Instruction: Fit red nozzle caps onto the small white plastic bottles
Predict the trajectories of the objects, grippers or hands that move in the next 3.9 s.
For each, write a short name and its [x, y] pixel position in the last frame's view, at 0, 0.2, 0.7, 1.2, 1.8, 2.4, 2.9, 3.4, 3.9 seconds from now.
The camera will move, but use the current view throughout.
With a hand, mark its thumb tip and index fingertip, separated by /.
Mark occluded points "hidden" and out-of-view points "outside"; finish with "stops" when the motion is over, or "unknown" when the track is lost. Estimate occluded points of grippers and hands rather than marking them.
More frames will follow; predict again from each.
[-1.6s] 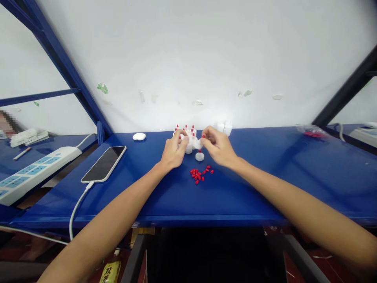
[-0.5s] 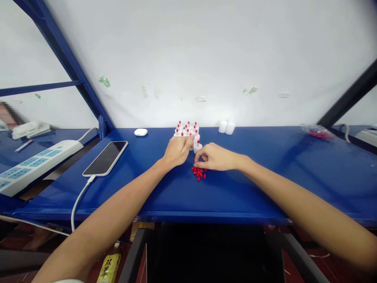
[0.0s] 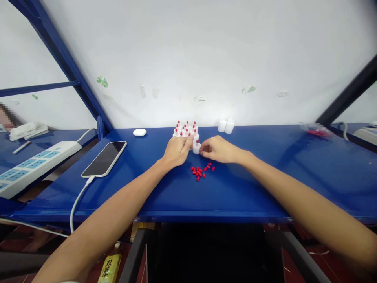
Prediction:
small white plastic bottle: hidden hidden [191, 142] [188, 141] [189, 141] [198, 145] stops
left hand: [192, 135]/[192, 150] [192, 135]/[193, 151] [190, 136]/[195, 140] [194, 138]/[195, 136] [194, 144]/[197, 135] [190, 134]/[190, 145] [189, 142]/[195, 143] [191, 144]/[195, 143] [189, 142]/[191, 150]
right hand: [204, 154]/[200, 157] [207, 150]/[203, 152] [196, 144]/[196, 142] [191, 144]/[192, 143] [189, 148]/[187, 146] [199, 139]/[195, 137] [202, 137]/[195, 137] [205, 136]/[195, 129] [228, 131]/[228, 124]

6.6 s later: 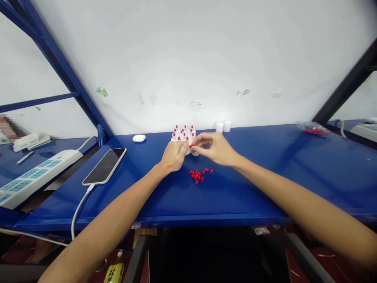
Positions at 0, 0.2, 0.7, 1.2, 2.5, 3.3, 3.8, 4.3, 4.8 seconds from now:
red nozzle cap: [191, 146] [192, 145] [191, 135] [187, 139] hidden hidden hidden hidden hidden
left hand: [189, 144]/[186, 156] [192, 141]/[185, 155] [183, 136]/[181, 154] [179, 142]/[182, 150] [188, 140]/[186, 148] [177, 133]/[181, 141] [183, 137]/[184, 147] [182, 136]/[185, 147] [185, 141]/[190, 137]
right hand: [192, 150]/[192, 148] [191, 151]/[192, 148] [200, 145]/[188, 143] [205, 162]/[197, 165] [189, 155]/[189, 156] [198, 153]/[187, 154] [195, 154]/[189, 154] [200, 164]/[195, 166] [195, 155]/[191, 156]

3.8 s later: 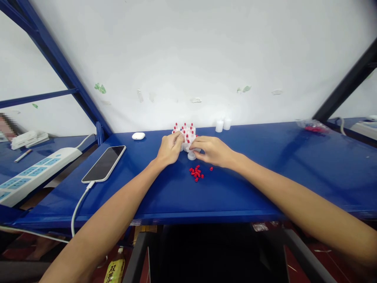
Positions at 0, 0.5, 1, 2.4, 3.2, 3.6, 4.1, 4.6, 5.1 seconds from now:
small white plastic bottle: hidden hidden hidden [169, 143] [185, 144] [184, 141] [189, 141] [188, 141] [184, 140]
left hand: [183, 135]/[184, 145] [182, 134]/[185, 144] [185, 138]/[190, 134] [162, 122]/[170, 129] [186, 126]/[190, 136] [185, 127]/[193, 136] [196, 140]/[199, 135] [195, 143]/[199, 134] [188, 140]/[194, 132]
right hand: [195, 152]/[189, 152] [200, 162]/[196, 163] [195, 152]/[191, 153] [198, 148]/[184, 144] [186, 149]/[191, 153] [212, 173]/[212, 169] [195, 147]/[194, 148] [193, 145]/[192, 147] [186, 154]/[184, 152]

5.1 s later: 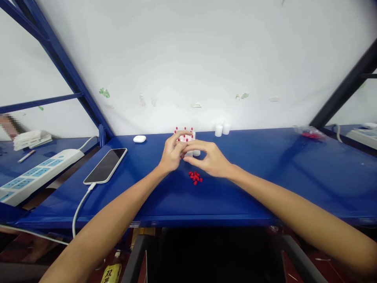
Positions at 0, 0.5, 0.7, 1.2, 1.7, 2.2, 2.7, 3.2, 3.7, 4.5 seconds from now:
small white plastic bottle: [183, 145] [194, 146] [198, 154] [197, 150] hidden hidden hidden hidden hidden hidden
red nozzle cap: hidden hidden hidden hidden [193, 170] [195, 164] [189, 150] [192, 143] [195, 137] hidden
left hand: [187, 145]/[193, 137] [184, 139]/[190, 142] [188, 145]/[192, 154] [183, 151]/[188, 155] [183, 139]/[185, 153] [193, 144]/[193, 155] [185, 138]/[193, 146] [189, 148]/[189, 142] [181, 139]/[182, 135] [180, 135]/[184, 151]
right hand: [185, 158]/[183, 156] [199, 146]/[192, 145] [202, 156]/[198, 159] [199, 170]/[196, 169] [196, 173]/[193, 173] [198, 167]/[192, 168] [191, 152]/[189, 152] [190, 154]/[188, 152] [197, 147]/[190, 147] [219, 134]/[216, 123]

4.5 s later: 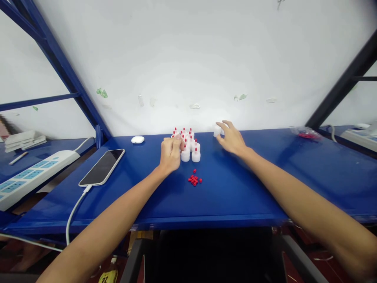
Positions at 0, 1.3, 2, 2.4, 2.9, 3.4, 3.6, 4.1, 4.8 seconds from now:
small white plastic bottle: [217, 131] [188, 145] [186, 148] [183, 145] [188, 145] [187, 145] [186, 147] [186, 149] [191, 142]
red nozzle cap: [194, 171] [194, 171] [194, 170] [195, 159] [196, 144] [192, 140] [191, 144] [191, 147] [192, 130]
left hand: [179, 135]/[183, 151] [186, 136]/[194, 139] [186, 144]/[191, 147] [181, 139]/[186, 150] [187, 142]/[190, 152] [187, 139]/[189, 151] [187, 139]/[186, 154] [189, 140]/[187, 155] [176, 132]/[179, 148]
right hand: [217, 135]/[215, 124] [188, 153]/[181, 127] [197, 172]/[194, 175] [200, 164]/[199, 165] [197, 147]/[194, 145] [192, 142]/[194, 141] [191, 144]/[192, 144] [190, 149]/[188, 148] [198, 145]/[186, 138]

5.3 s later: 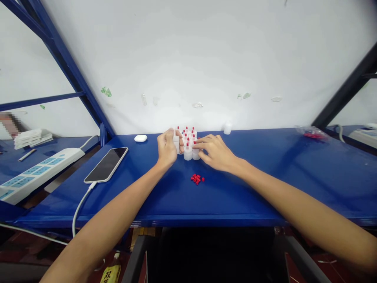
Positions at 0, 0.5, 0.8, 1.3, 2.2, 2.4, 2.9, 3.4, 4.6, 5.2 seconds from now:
small white plastic bottle: [176, 143] [164, 140] [174, 139] [188, 148] [185, 149] [187, 152] [187, 153] hidden hidden hidden
red nozzle cap: [203, 179] [203, 179] [203, 179] [198, 144] [195, 146] [187, 144] [187, 144] hidden hidden hidden
left hand: [173, 127]/[181, 137] [157, 129]/[166, 132] [171, 129]/[179, 130] [189, 148]/[193, 154] [196, 145]/[191, 156] [183, 137]/[181, 151] [176, 130]/[182, 147] [181, 138]/[185, 150] [193, 143]/[191, 138] [169, 130]/[173, 134]
right hand: [200, 150]/[193, 150] [204, 186]/[201, 174] [205, 182]/[207, 181] [201, 149]/[200, 149] [197, 152]/[195, 150] [194, 158]/[189, 154] [200, 149]/[193, 150] [197, 166]/[192, 166] [193, 152]/[191, 150] [196, 154]/[189, 154]

